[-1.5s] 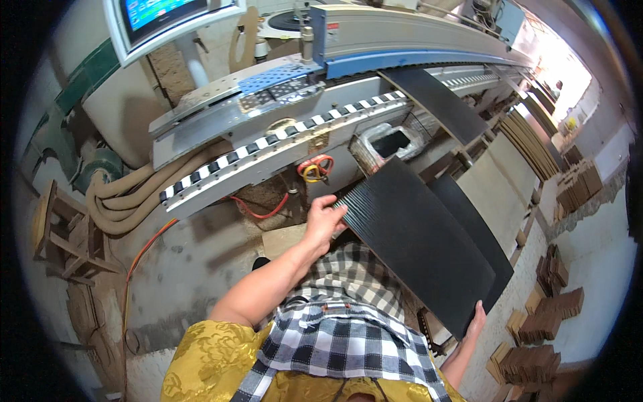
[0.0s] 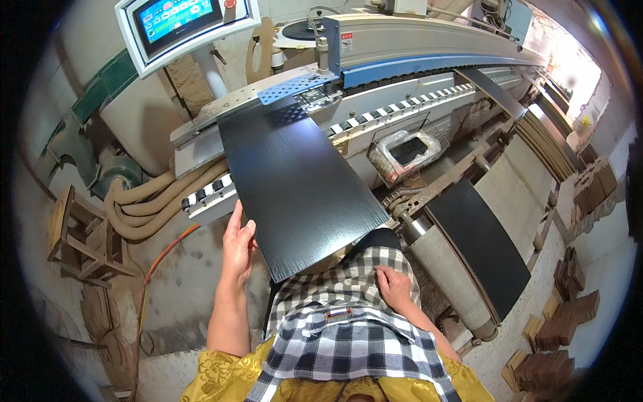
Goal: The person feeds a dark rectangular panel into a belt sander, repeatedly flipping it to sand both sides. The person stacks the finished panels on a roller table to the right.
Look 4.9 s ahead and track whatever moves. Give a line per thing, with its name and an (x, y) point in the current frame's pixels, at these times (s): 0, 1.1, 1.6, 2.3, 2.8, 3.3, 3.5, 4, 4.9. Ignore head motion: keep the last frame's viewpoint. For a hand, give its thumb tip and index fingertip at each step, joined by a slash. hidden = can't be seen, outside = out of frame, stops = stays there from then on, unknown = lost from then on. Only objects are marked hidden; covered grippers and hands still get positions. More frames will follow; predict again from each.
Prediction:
dark rectangular panel: (296, 186) (385, 148) (440, 114) stops
dark rectangular panel: (480, 244) (480, 244) (483, 247) (454, 275) (339, 191) (292, 182) (293, 180) (314, 167) (326, 154)
left hand: (255, 222)/(242, 202) (330, 181)/(310, 166) (241, 159)/(239, 151) (207, 174)/(206, 184) stops
right hand: (380, 273)/(379, 268) (509, 291)/(521, 293) (511, 313)/(513, 320) (488, 351)/(491, 333) (422, 258)/(418, 245) (316, 270)/(310, 258) (310, 267)/(304, 259) (332, 254)/(325, 265) (349, 246)/(340, 260)

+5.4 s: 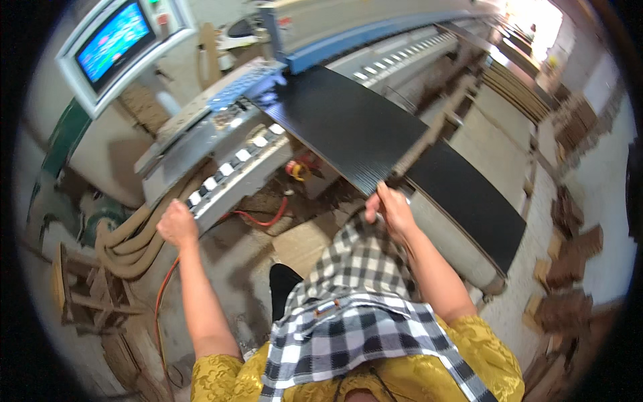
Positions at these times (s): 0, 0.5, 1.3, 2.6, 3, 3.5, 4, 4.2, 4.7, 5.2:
dark rectangular panel: (342, 123) (419, 86) (419, 86) (419, 86) (419, 86) (419, 86) (419, 86) hidden hidden hidden
dark rectangular panel: (470, 203) (469, 197) (466, 231) (236, 201) (240, 201) (272, 168) (336, 127) (414, 87) stops
dark rectangular panel: hidden hidden (468, 203) (468, 203) (468, 203) (468, 203) (468, 203) (468, 203) (466, 197) (476, 239)
right hand: (384, 185)/(370, 203) (508, 244)/(521, 245) (486, 295)/(481, 285) (286, 254)/(288, 260) (284, 251)/(284, 257) (323, 213)/(324, 219) (380, 161)/(379, 175) (441, 176)/(430, 176) (508, 244)/(519, 249) (502, 296)/(494, 296)

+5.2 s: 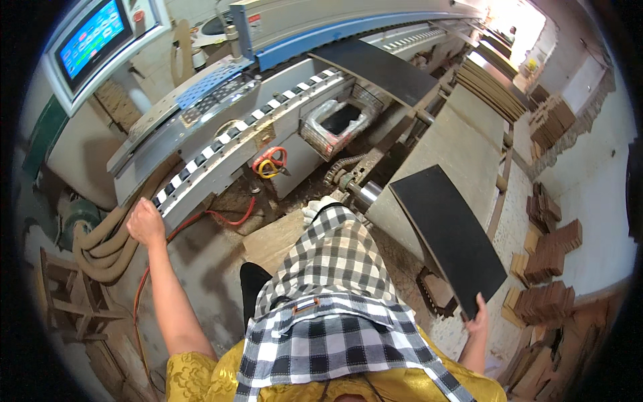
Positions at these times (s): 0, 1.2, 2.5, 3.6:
dark rectangular panel: (450, 236) (242, 174) (273, 147) (428, 46)
right hand: (479, 292)/(471, 293) (273, 242)/(271, 240) (298, 201)/(299, 215) (347, 217)/(339, 225)

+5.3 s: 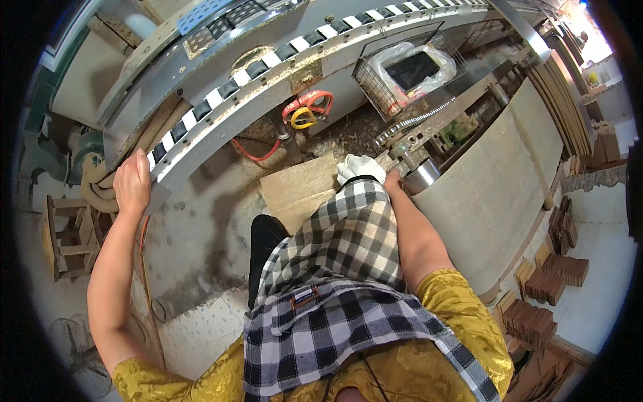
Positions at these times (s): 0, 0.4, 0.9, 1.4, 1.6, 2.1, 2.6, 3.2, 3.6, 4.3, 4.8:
right hand: (383, 170)/(387, 173) (373, 171)/(375, 170) (374, 178)/(375, 175) (375, 170)/(374, 169) (373, 171)/(372, 171) (377, 172)/(373, 169) (375, 171)/(373, 168) (373, 173)/(371, 171) (374, 172)/(373, 171) (375, 171)/(379, 168) (381, 182)/(383, 176)

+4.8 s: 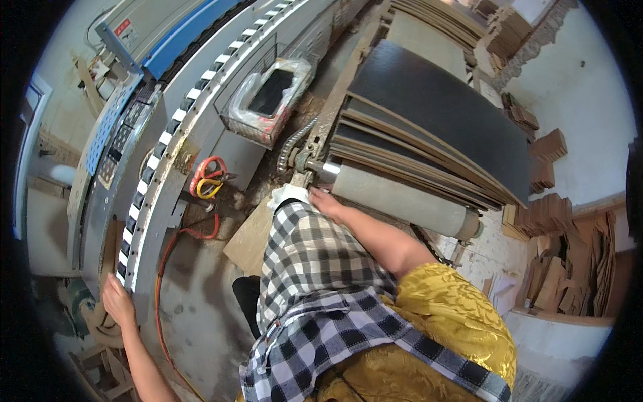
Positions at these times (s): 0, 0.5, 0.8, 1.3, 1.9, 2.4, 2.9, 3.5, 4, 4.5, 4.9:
dark rectangular panel: (442, 109) (436, 106) (437, 105) (426, 120) (388, 131) (175, 232) (138, 291) (169, 186) (261, 25) stops
dark rectangular panel: hidden hidden hidden (443, 122) (443, 122) (443, 122) (443, 122) (443, 122) (443, 122) (441, 123) (441, 146)
left hand: (109, 272)/(116, 284) (107, 260)/(108, 261) (108, 258)/(111, 260) (110, 263)/(117, 269) (112, 262)/(120, 271) (113, 262)/(120, 270) (114, 264)/(121, 273) (112, 264)/(119, 272) stops
right hand: (312, 196)/(313, 189) (522, 197)/(526, 194) (519, 195)/(520, 191) (499, 216)/(483, 214) (433, 245)/(424, 213) (282, 279)/(264, 261) (243, 308)/(231, 295) (282, 201)/(284, 226) (482, 185)/(498, 175) (507, 206)/(510, 199) (491, 221)/(486, 222)

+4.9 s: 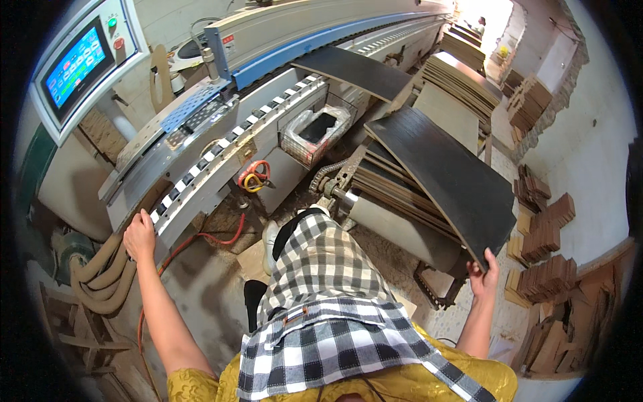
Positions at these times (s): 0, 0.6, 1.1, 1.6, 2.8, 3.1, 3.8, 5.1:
dark rectangular panel: (444, 181) (357, 170) (210, 195) (197, 199) (333, 93) stops
dark rectangular panel: (494, 186) (494, 186) (494, 186) (494, 186) (494, 186) (494, 186) (449, 175) (214, 197)
right hand: (487, 251)/(482, 253) (425, 258)/(412, 238) (272, 274)/(254, 256) (257, 285)/(251, 275) (393, 200)/(377, 204) (494, 249)/(481, 247) (462, 240)/(453, 236) (253, 288)/(238, 276)

